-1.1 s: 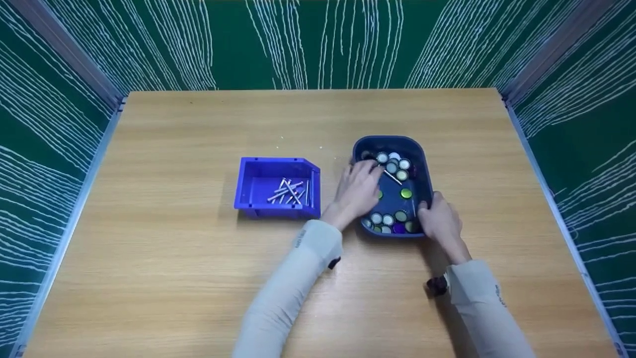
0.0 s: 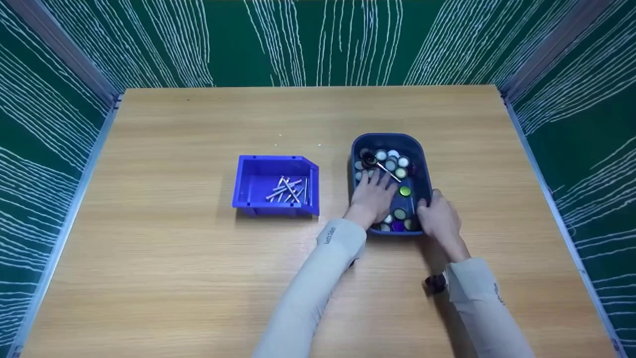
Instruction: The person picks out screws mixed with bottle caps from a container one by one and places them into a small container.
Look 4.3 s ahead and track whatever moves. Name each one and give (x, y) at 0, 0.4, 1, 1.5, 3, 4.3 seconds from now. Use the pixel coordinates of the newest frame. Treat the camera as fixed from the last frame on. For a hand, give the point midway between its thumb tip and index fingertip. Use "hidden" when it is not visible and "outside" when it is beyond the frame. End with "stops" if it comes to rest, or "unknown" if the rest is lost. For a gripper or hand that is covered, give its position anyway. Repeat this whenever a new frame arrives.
long silver screw: (389, 172) (389, 172) hidden hidden (398, 185) (386, 169)
left hand: (406, 192) (408, 188) (395, 189) (398, 188) (404, 186) (399, 170)

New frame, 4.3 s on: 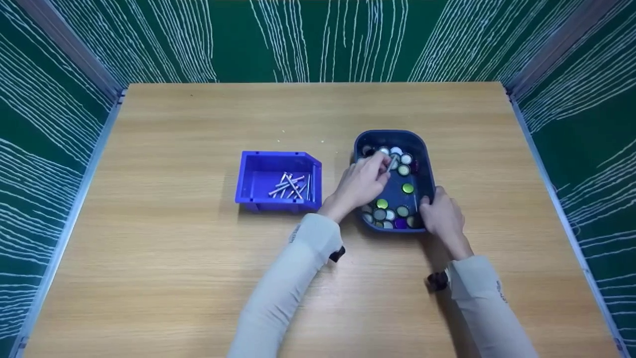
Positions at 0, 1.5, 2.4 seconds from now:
long silver screw: (390, 166) (279, 162) (281, 183)
left hand: (402, 167) (292, 164) (283, 166)

